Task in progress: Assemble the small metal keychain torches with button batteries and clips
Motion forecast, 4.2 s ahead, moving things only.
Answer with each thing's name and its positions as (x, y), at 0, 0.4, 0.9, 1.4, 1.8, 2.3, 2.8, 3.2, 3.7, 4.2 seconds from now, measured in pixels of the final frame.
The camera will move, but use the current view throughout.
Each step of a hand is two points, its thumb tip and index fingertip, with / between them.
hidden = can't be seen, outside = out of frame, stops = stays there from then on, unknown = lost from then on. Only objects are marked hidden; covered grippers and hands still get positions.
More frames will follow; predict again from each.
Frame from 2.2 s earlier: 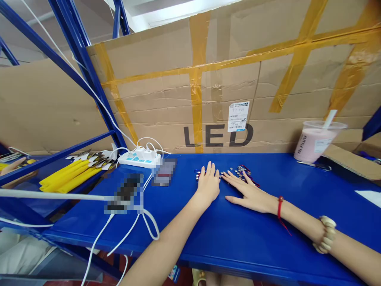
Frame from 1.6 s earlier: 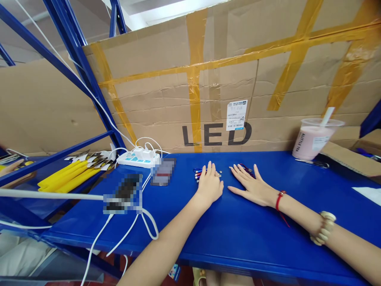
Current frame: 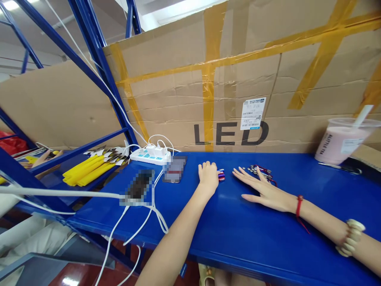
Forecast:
bunch of red, purple and blue torch bodies: (220, 176) (220, 175) (219, 174) (220, 175) (221, 175) (221, 175) (220, 174) (211, 174) stops
left hand: (218, 170)/(215, 169) (221, 168)/(217, 170) (216, 168)/(216, 169) (216, 168)/(216, 171) (220, 169)/(218, 170) (220, 170)/(218, 172) (220, 168)/(217, 167) (241, 168)/(237, 169) (243, 173)/(241, 170) (245, 176)/(243, 172)
right hand: (241, 197)/(232, 173) (241, 197)/(232, 172) (242, 192)/(232, 172) (244, 185)/(235, 173) (242, 185)/(236, 174) (244, 182)/(239, 171) (244, 184)/(242, 171) (244, 182)/(241, 182) (252, 175)/(248, 172) (252, 175)/(246, 175)

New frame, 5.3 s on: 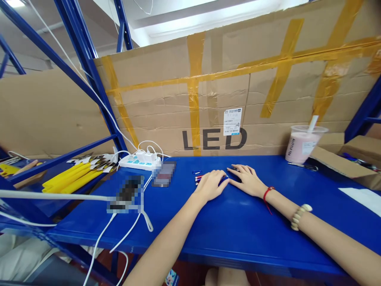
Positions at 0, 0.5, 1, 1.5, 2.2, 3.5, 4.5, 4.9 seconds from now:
left hand: (229, 180)/(226, 179) (229, 180)/(225, 182) (228, 183)/(221, 187) (224, 179)/(217, 185) (222, 182)/(217, 186) (224, 180)/(217, 188) (221, 177)/(215, 188) (221, 178)/(215, 187)
right hand: (227, 179)/(227, 170) (227, 180)/(225, 180) (227, 181)/(228, 181) (227, 174)/(226, 174) (225, 181)/(223, 181) (231, 175)/(228, 161) (231, 179)/(227, 168) (230, 180)/(227, 168)

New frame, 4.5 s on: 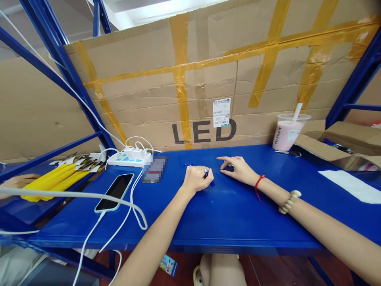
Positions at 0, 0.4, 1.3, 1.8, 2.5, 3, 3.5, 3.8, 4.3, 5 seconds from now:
right hand: (221, 170)/(216, 159) (220, 171)/(217, 159) (219, 172)/(220, 171) (219, 173)/(223, 173) (220, 172)/(224, 174) (219, 171)/(221, 173) (215, 171)/(212, 171) (214, 176)/(212, 176) (224, 168)/(224, 156) (222, 172)/(223, 164)

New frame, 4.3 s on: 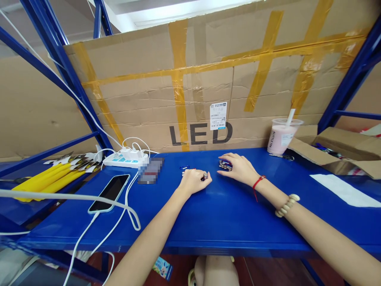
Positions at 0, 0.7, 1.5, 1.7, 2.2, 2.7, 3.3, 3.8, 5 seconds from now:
right hand: (219, 171)/(219, 159) (217, 174)/(219, 167) (219, 173)/(220, 165) (218, 173)/(218, 161) (217, 173)/(217, 164) (216, 167)/(213, 165) (213, 174)/(217, 179) (215, 174)/(217, 178) (209, 178)/(223, 188)

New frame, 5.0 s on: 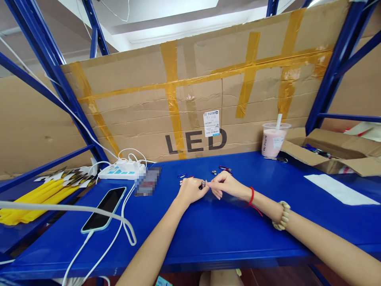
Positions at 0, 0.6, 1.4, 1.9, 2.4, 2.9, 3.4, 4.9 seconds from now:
right hand: (206, 186)/(220, 195) (206, 189)/(219, 197) (208, 174)/(210, 176) (216, 177)/(216, 178) (220, 175)/(217, 177) (222, 172)/(218, 175) (218, 174)/(215, 170) (213, 180)/(213, 179)

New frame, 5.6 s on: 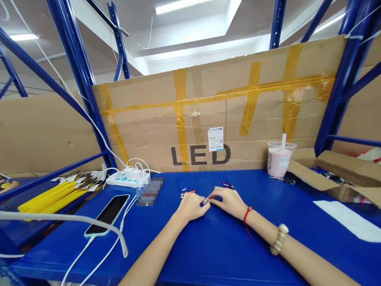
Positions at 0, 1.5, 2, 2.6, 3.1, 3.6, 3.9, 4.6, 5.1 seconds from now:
blue metal torch body: (204, 202) (231, 194) (234, 196) (236, 199) (237, 201) (234, 199) (234, 199) (236, 205) (232, 194)
torch end cap with keychain clip: (211, 198) (238, 198) (239, 199) (240, 201) (241, 204) (240, 203) (239, 201) (240, 205) (238, 200)
left hand: (206, 202)/(202, 209) (233, 197)/(232, 205) (233, 196)/(231, 206) (237, 202)/(239, 204) (236, 204)/(239, 207) (235, 201)/(238, 202) (235, 200)/(238, 200) (237, 208)/(239, 206) (231, 196)/(234, 193)
right hand: (209, 200)/(208, 200) (234, 190)/(231, 192) (237, 193)/(237, 193) (239, 200)/(241, 200) (240, 202)/(243, 209) (238, 197)/(240, 207) (237, 195)/(238, 205) (239, 207)/(243, 214) (238, 195)/(238, 193)

